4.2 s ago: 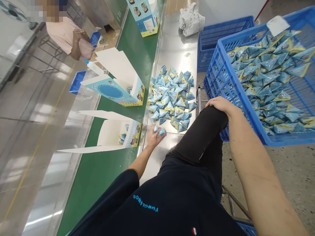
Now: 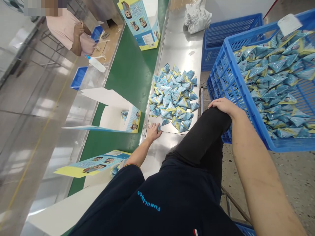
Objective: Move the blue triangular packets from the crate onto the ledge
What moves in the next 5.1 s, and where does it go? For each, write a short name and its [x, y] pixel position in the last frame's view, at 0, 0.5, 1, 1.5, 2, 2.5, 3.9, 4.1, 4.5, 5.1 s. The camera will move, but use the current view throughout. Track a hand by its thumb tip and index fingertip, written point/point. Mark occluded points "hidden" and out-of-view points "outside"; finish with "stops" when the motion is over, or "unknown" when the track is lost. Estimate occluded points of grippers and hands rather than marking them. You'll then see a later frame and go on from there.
first pair of blue triangular packets: [158, 128] [156, 131] [162, 135] [159, 132] [155, 123] [164, 122] [161, 119] [164, 123] [170, 126] [174, 126]
left hand: [161, 131]/[160, 124] [160, 133]/[161, 128] [168, 141]/[167, 135] [161, 127]/[161, 125] [146, 117]/[156, 117] [150, 113]/[162, 114] [152, 112]/[160, 112] [154, 114]/[161, 113] [157, 113]/[164, 113] [159, 113]/[166, 113]

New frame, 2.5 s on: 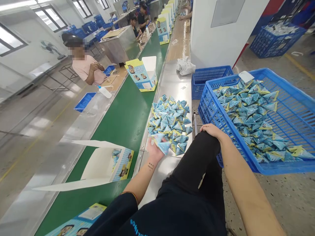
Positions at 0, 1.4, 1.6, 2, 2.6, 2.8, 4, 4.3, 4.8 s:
first pair of blue triangular packets: [161, 144] [158, 142] [161, 145] [167, 148] [170, 148] [164, 142] [176, 154] [169, 148] [163, 141]
left hand: [149, 136]/[160, 137] [150, 135]/[158, 135] [152, 137]/[159, 136] [155, 136]/[161, 136] [157, 136]/[163, 136] [158, 136]/[163, 137] [164, 140]/[167, 139] [163, 140]/[165, 139] [161, 137]/[163, 137]

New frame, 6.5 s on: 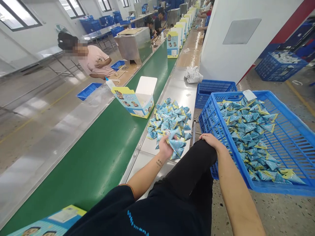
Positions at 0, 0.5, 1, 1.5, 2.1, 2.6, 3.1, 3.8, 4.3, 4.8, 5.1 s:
first pair of blue triangular packets: [175, 141] [171, 140] [159, 134] [153, 128] [144, 120] [133, 101] [138, 119] stops
left hand: [173, 138]/[173, 135] [162, 136]/[165, 135] [151, 133]/[153, 132] unknown

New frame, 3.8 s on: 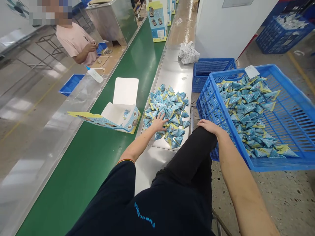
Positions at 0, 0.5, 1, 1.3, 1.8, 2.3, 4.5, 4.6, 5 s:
second pair of blue triangular packets: hidden hidden hidden [157, 137] [151, 156] [143, 147] [148, 150] [148, 148] [148, 147]
left hand: [166, 130]/[168, 120] [163, 128]/[166, 122] [161, 128]/[167, 123] [159, 141]/[162, 133] [151, 162]/[153, 154] [142, 147]/[140, 141] [153, 152]/[149, 140] [153, 153]/[150, 143] [151, 152]/[150, 145]

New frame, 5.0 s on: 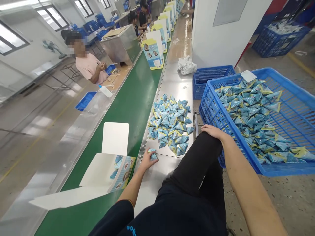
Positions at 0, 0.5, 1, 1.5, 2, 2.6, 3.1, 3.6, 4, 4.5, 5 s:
second pair of blue triangular packets: [153, 155] [154, 159] [154, 154] [155, 158] [154, 159] [156, 158] stops
left hand: [157, 160]/[155, 153] [157, 166]/[157, 159] [158, 161]/[157, 154] [158, 162]/[157, 155] [158, 161]/[155, 154] [160, 160]/[157, 154] [160, 161]/[157, 155] [160, 160]/[157, 154] [160, 162]/[158, 156] stops

